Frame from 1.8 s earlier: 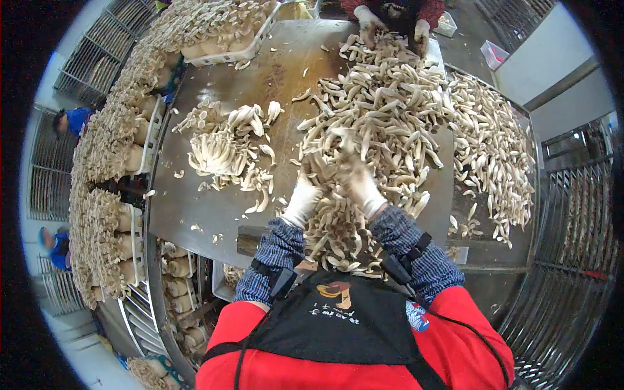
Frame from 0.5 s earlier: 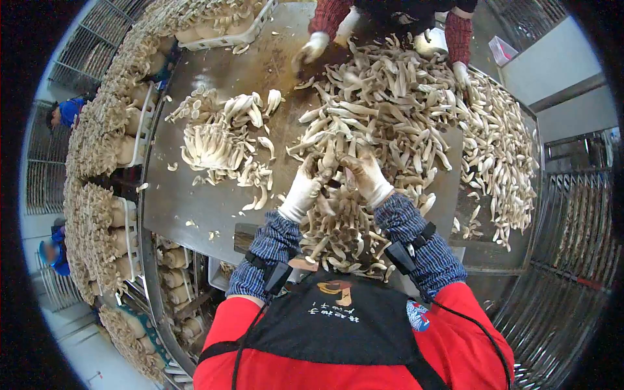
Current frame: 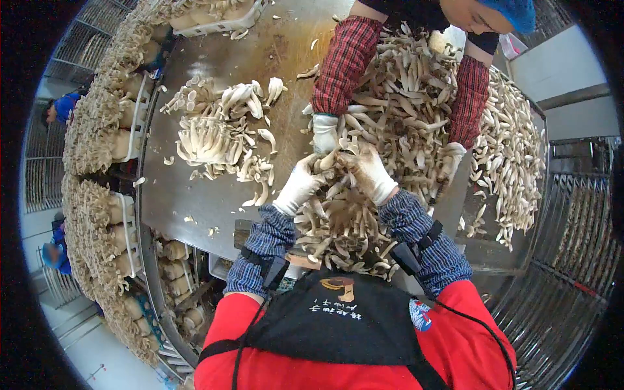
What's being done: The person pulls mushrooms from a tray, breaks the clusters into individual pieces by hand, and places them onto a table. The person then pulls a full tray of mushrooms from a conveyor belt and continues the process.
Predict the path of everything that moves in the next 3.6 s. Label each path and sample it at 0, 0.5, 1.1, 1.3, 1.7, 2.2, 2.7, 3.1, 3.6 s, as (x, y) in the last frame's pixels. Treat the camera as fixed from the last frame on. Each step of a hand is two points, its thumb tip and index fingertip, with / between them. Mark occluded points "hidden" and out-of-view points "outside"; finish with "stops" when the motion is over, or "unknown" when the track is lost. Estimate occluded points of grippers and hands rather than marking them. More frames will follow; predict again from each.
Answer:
small mushroom cluster: (331, 161) (315, 125) (297, 98) (299, 120) (294, 159) hidden hidden hidden (345, 202)
long-stemmed mushroom cluster: (343, 216) (343, 216) (347, 231) (341, 243) (338, 248) (344, 247) (345, 268) stops
left hand: (333, 170)/(330, 158) (312, 127)/(303, 117) (305, 110)/(299, 101) (308, 120)/(304, 115) (303, 158)/(301, 153) (352, 245)/(353, 226) (368, 253)/(363, 227) (346, 224)/(348, 215) (336, 206)/(337, 195)
right hand: (340, 155)/(337, 149) (375, 128)/(368, 128) (376, 233)/(355, 209) (366, 244)/(344, 230) (353, 248)/(332, 231) (358, 241)/(366, 222) (350, 221)/(350, 201) (358, 223)/(357, 203) (365, 198)/(357, 187)

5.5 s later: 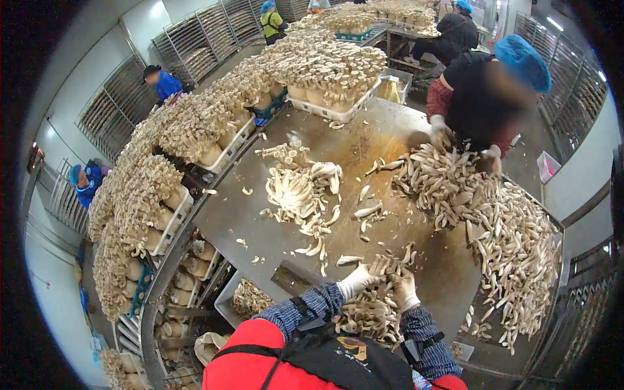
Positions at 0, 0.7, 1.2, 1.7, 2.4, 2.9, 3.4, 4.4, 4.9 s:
long-stemmed mushroom cluster: (369, 312) (369, 312) (362, 316) (394, 267) (390, 256) (387, 252) (392, 267) (394, 259) (392, 255)
left hand: (379, 273)/(383, 264) (380, 274)/(380, 272) (352, 307)/(351, 301) (397, 282)/(398, 265) (377, 263)/(387, 259) (381, 262)/(381, 259) (398, 283)/(399, 277) (381, 255)/(390, 252) (381, 262)/(387, 257)
right hand: (390, 274)/(391, 269) (400, 267)/(396, 269) (374, 333)/(375, 307) (394, 285)/(399, 270) (388, 274)/(392, 261) (389, 271)/(410, 256) (407, 290)/(408, 287) (393, 286)/(398, 283) (390, 268)/(402, 256)

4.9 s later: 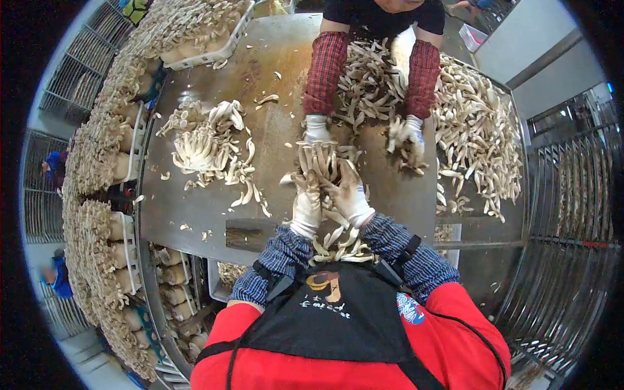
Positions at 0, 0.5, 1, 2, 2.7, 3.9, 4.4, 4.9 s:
long-stemmed mushroom cluster: (319, 164) (324, 170) (360, 184) (333, 170) (332, 171) (305, 177) (309, 185) (322, 172)
left hand: (310, 178)/(316, 168) (318, 174)/(328, 173) (346, 185)/(356, 181) (319, 177)/(329, 172) (333, 184)/(333, 172) (299, 178)/(302, 170) (299, 183)/(310, 177) (319, 193)/(321, 181)
right hand: (323, 180)/(331, 161) (398, 219)/(401, 213) (425, 239)/(435, 235) (338, 190)/(341, 182) (341, 182)/(339, 176) (344, 183)/(349, 183) (327, 177)/(323, 173) (327, 176)/(330, 166)

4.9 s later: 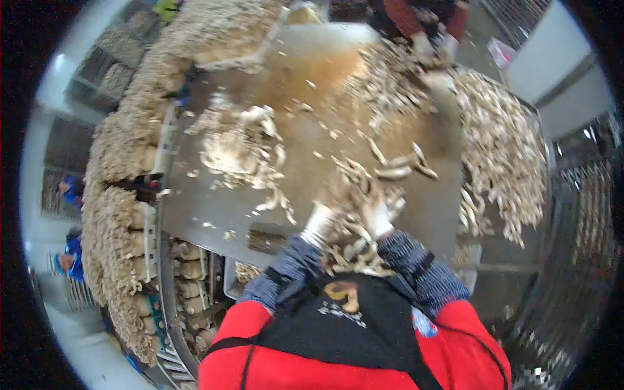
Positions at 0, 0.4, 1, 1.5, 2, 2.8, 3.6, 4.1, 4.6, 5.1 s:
long-stemmed mushroom cluster: (349, 185) (342, 188) (334, 187) (332, 191) (337, 186) (345, 185) (308, 183) (285, 185) (282, 162) hidden
heap of loose mushroom pieces: (353, 246) (353, 246) (353, 246) (353, 246) (353, 246) (353, 246) (353, 246) (362, 184) (364, 176) (358, 141)
left hand: (345, 206)/(348, 194) (336, 193)/(336, 185) (327, 185)/(330, 186) (323, 185)/(330, 186) (340, 193)/(339, 184) (346, 203)/(345, 185) (313, 182)/(319, 188) (301, 194)/(292, 180) (293, 180)/(276, 178) (273, 143)/(262, 134)
right hand: (354, 190)/(358, 180) (347, 192)/(345, 178) (354, 194)/(359, 184) (358, 195)/(350, 184) (353, 191)/(350, 174) (340, 200)/(339, 187) (370, 176)/(382, 159) (337, 207)/(335, 193) (336, 257)/(323, 253) (344, 166)/(342, 153)

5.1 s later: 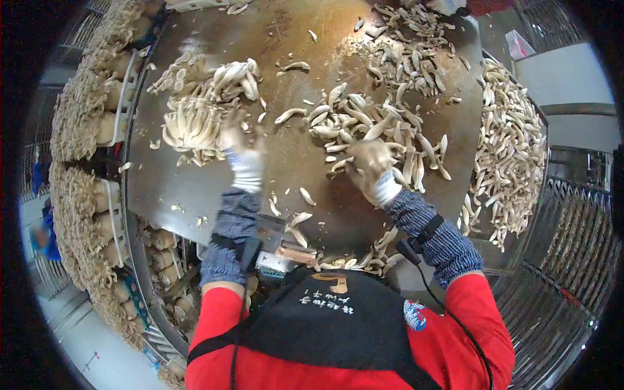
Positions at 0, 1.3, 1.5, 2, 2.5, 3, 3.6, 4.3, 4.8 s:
thick-stemmed white mushroom cluster: (236, 79) (343, 199) (337, 197) (305, 171) (302, 163) (300, 178) (277, 175) (273, 182) hidden
heap of loose mushroom pieces: (375, 132) (394, 163) (394, 163) (379, 148) (376, 141) stops
left hand: (258, 124)/(242, 111) (355, 212)/(348, 185) (341, 195)/(349, 180) (302, 179)/(301, 163) (315, 177)/(316, 165) (320, 193)/(301, 175) (298, 193)/(297, 179) (296, 207)/(290, 197) (344, 140)/(338, 113)
right hand: (352, 163)/(353, 147) (349, 207)/(350, 185) (354, 211)/(347, 195) (341, 170)/(341, 155) (367, 163)/(360, 150) (341, 205)/(344, 188) (334, 188)/(332, 165) (324, 190)/(323, 180) (345, 231)/(347, 213)

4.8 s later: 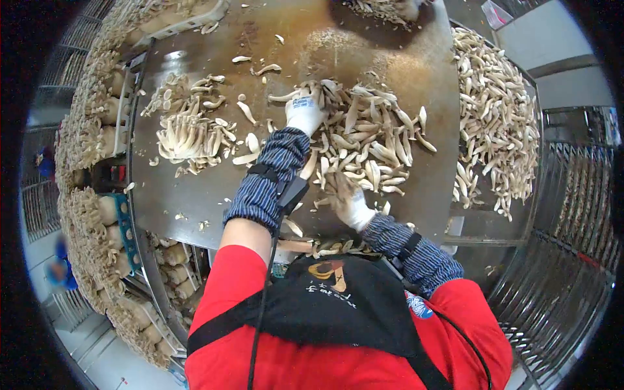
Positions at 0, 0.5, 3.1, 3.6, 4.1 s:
large fan-shaped mushroom cluster: (185, 137) (185, 137) (227, 185) (237, 226) (237, 226)
brown-capped mushroom clump: hidden hidden (293, 189) (306, 191) (327, 196)
left hand: (323, 109)/(314, 86) (291, 112)/(277, 98) (225, 186)/(236, 172) (306, 195)/(301, 183) (322, 200)/(318, 190)
right hand: (336, 196)/(334, 174) (453, 243)/(463, 237) (312, 197)/(323, 187) (320, 194)/(319, 187) (336, 195)/(332, 188)

